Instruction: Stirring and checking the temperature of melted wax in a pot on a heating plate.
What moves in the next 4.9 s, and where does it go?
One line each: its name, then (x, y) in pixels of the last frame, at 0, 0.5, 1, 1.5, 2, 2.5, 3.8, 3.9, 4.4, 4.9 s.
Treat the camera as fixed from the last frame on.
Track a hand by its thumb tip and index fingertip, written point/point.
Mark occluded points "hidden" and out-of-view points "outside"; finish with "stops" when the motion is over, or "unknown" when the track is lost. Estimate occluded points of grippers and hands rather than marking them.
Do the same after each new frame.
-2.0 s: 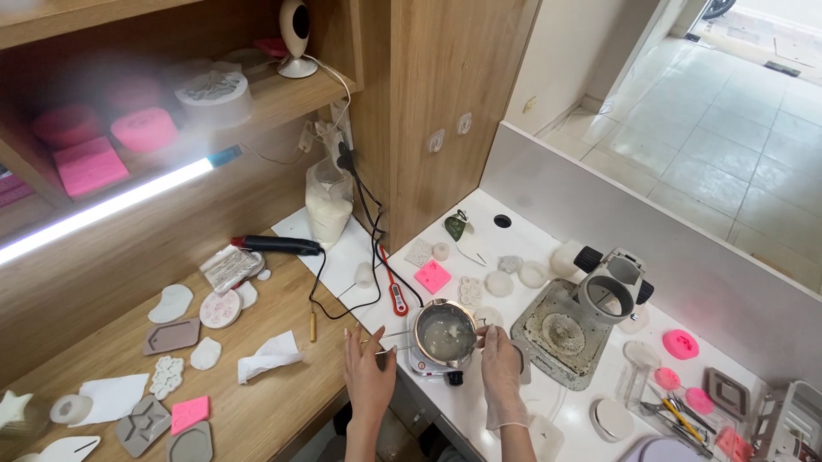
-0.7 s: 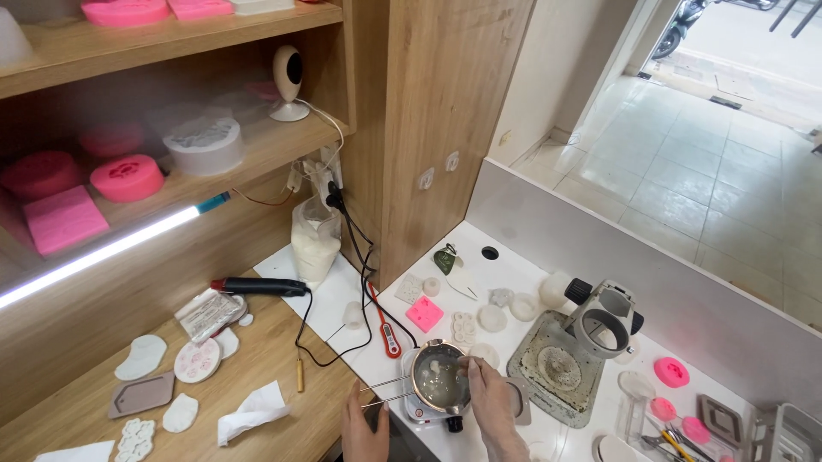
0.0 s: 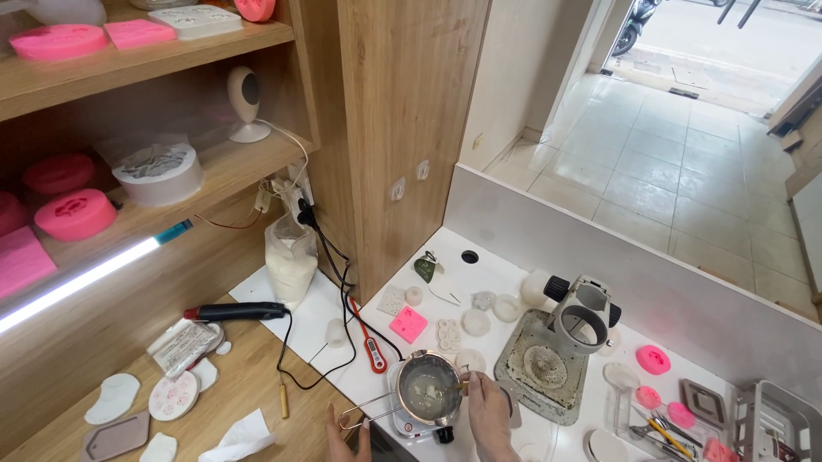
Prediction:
thin metal stirring spoon: (455, 388) (448, 391) (449, 386) (446, 381) (445, 373) (452, 380) (444, 389) (449, 383) stops
left hand: (367, 426)/(329, 409) (359, 429)/(325, 412) (361, 426)/(331, 410) (358, 433)/(334, 413) (361, 419)/(343, 404) (370, 419)/(355, 403) stops
right hand: (475, 377)/(461, 382) (470, 379)/(456, 388) (471, 372)/(455, 385) (465, 365)/(454, 379) (458, 358)/(450, 370) (464, 366)/(454, 383) (462, 376)/(448, 387) stops

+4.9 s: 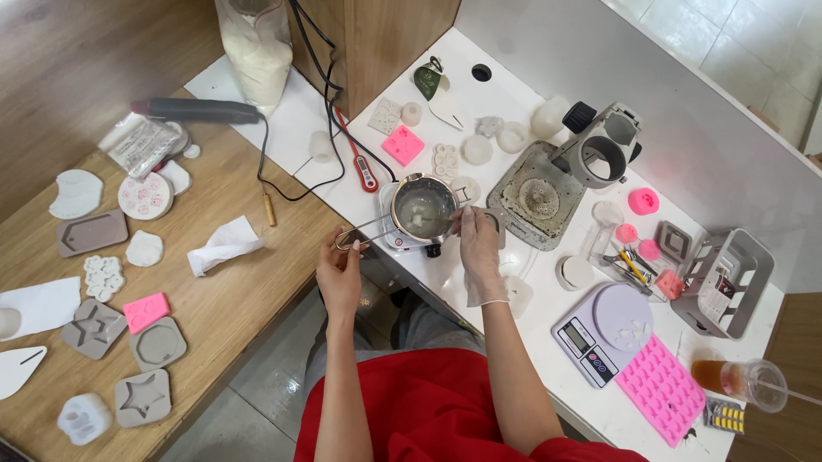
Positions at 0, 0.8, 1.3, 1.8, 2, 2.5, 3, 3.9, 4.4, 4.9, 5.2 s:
thin metal stirring spoon: (447, 219) (449, 219) (436, 207) (445, 212) (439, 210) (441, 212) (446, 211) (439, 223) (438, 224) (442, 207) (437, 203)

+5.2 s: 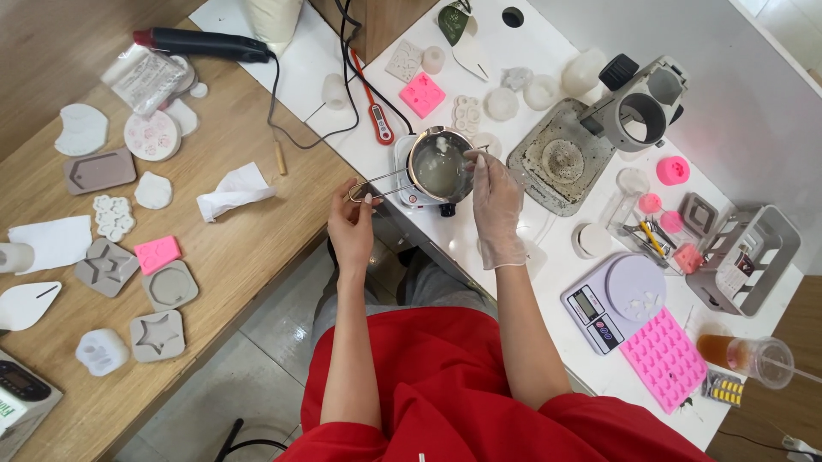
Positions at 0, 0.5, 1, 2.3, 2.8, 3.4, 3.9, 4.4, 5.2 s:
thin metal stirring spoon: (459, 151) (458, 155) (466, 159) (481, 178) (478, 188) (482, 182) (473, 169) (474, 153) (439, 131)
right hand: (479, 155)/(466, 156) (475, 161)/(463, 159) (479, 170)/(469, 165) (499, 202)/(503, 201) (497, 208)/(492, 204) (493, 203)/(494, 206) (483, 184)/(483, 174) (491, 144)/(486, 141) (447, 121)/(441, 123)

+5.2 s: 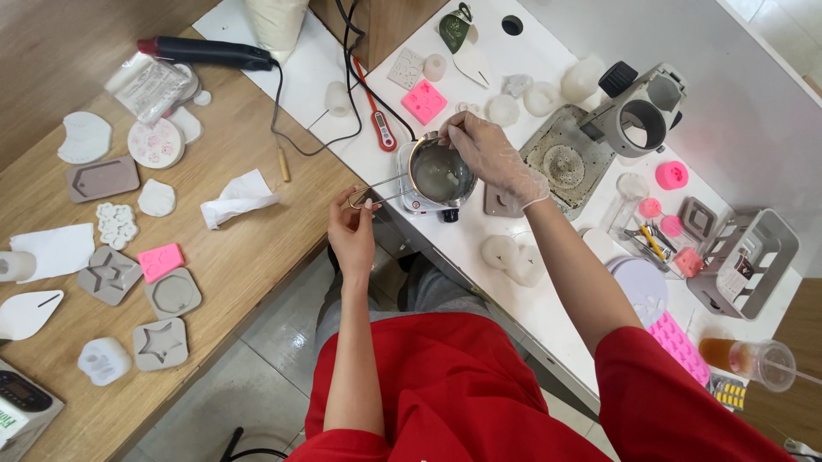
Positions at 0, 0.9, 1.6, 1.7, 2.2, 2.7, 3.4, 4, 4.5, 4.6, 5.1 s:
thin metal stirring spoon: (439, 140) (458, 141) (460, 148) (464, 151) (468, 158) (469, 164) (469, 165) (463, 159) (461, 161) (462, 161) (471, 166)
left hand: (366, 204)/(354, 187) (367, 203)/(354, 187) (368, 203)/(355, 187) (369, 202)/(356, 188) (369, 204)/(356, 190) (369, 205)/(357, 192) (368, 204)/(357, 192) (368, 204)/(357, 193) (411, 201)/(389, 171) (408, 203)/(389, 188) (400, 202)/(402, 187)
right hand: (447, 130)/(441, 133) (467, 133)/(464, 135) (468, 131)/(461, 134) (474, 132)/(467, 134) (488, 144)/(482, 148) (481, 154)/(483, 159) (481, 153)/(485, 158) (479, 154)/(481, 151) (476, 154)/(477, 153) (479, 155)/(478, 154) (484, 156)/(486, 162)

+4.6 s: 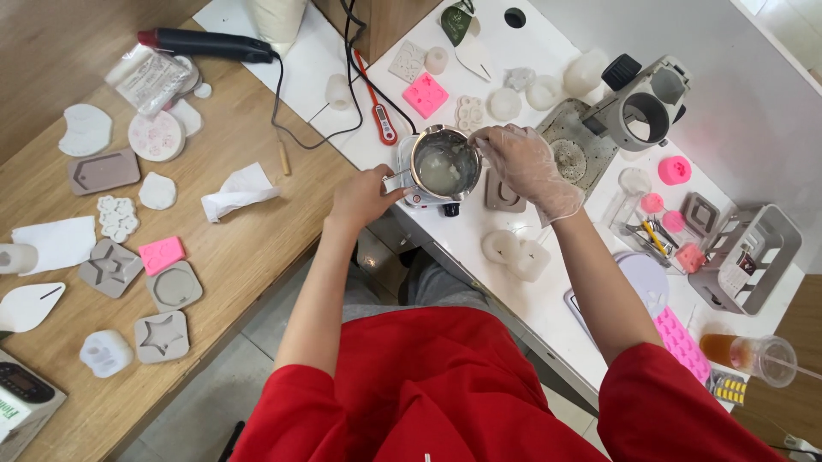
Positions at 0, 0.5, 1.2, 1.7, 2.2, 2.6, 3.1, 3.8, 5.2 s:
thin metal stirring spoon: (462, 150) (472, 155) (472, 150) (475, 156) (471, 159) (474, 151) (473, 146) (449, 139) (431, 138)
left hand: (408, 193)/(390, 178) (401, 192)/(402, 177) (400, 196)/(400, 186) (400, 196)/(400, 188) (400, 196)/(400, 189) (401, 197)/(401, 190) (400, 194)/(402, 183) (402, 193)/(400, 179) (361, 203)/(343, 176)
right hand: (480, 143)/(479, 142) (485, 144)/(487, 151) (484, 150)/(488, 147) (488, 152)/(491, 149) (477, 134)/(483, 136) (488, 114)/(488, 129) (481, 107)/(487, 115) (449, 108)/(455, 117) (437, 139)/(436, 135)

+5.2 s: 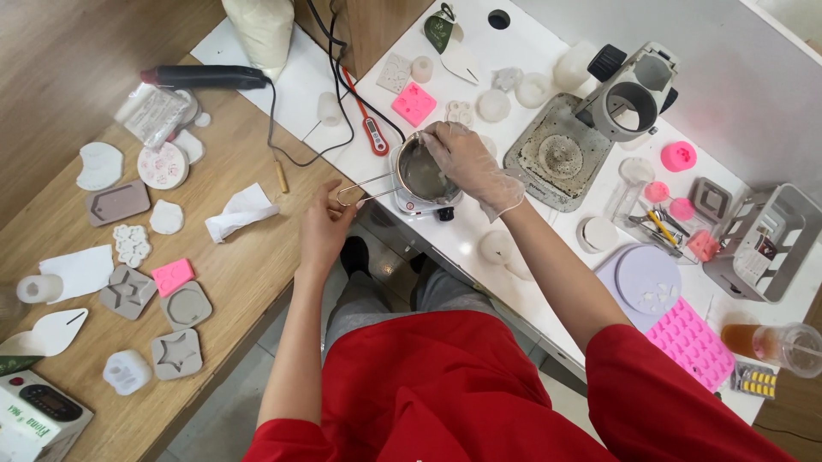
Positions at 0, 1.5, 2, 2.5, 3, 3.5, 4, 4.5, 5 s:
steel melting pot with wire handle: (428, 169) (418, 155) (419, 163) stops
thin metal stirring spoon: (419, 139) (420, 161) (422, 148) (414, 170) (412, 160) (413, 174) (412, 179) (426, 181) (431, 185)
left hand: (358, 207)/(340, 183) (359, 188)/(344, 178) (362, 199)/(347, 194) (372, 203)/(360, 193) stops
right hand: (424, 140)/(424, 136) (425, 156)/(420, 166) (430, 150)/(417, 161) (429, 167)/(419, 179) (426, 164)/(416, 172) (432, 176)/(421, 185) (424, 183)/(413, 192) (447, 177)/(440, 191) (450, 178)/(445, 193)

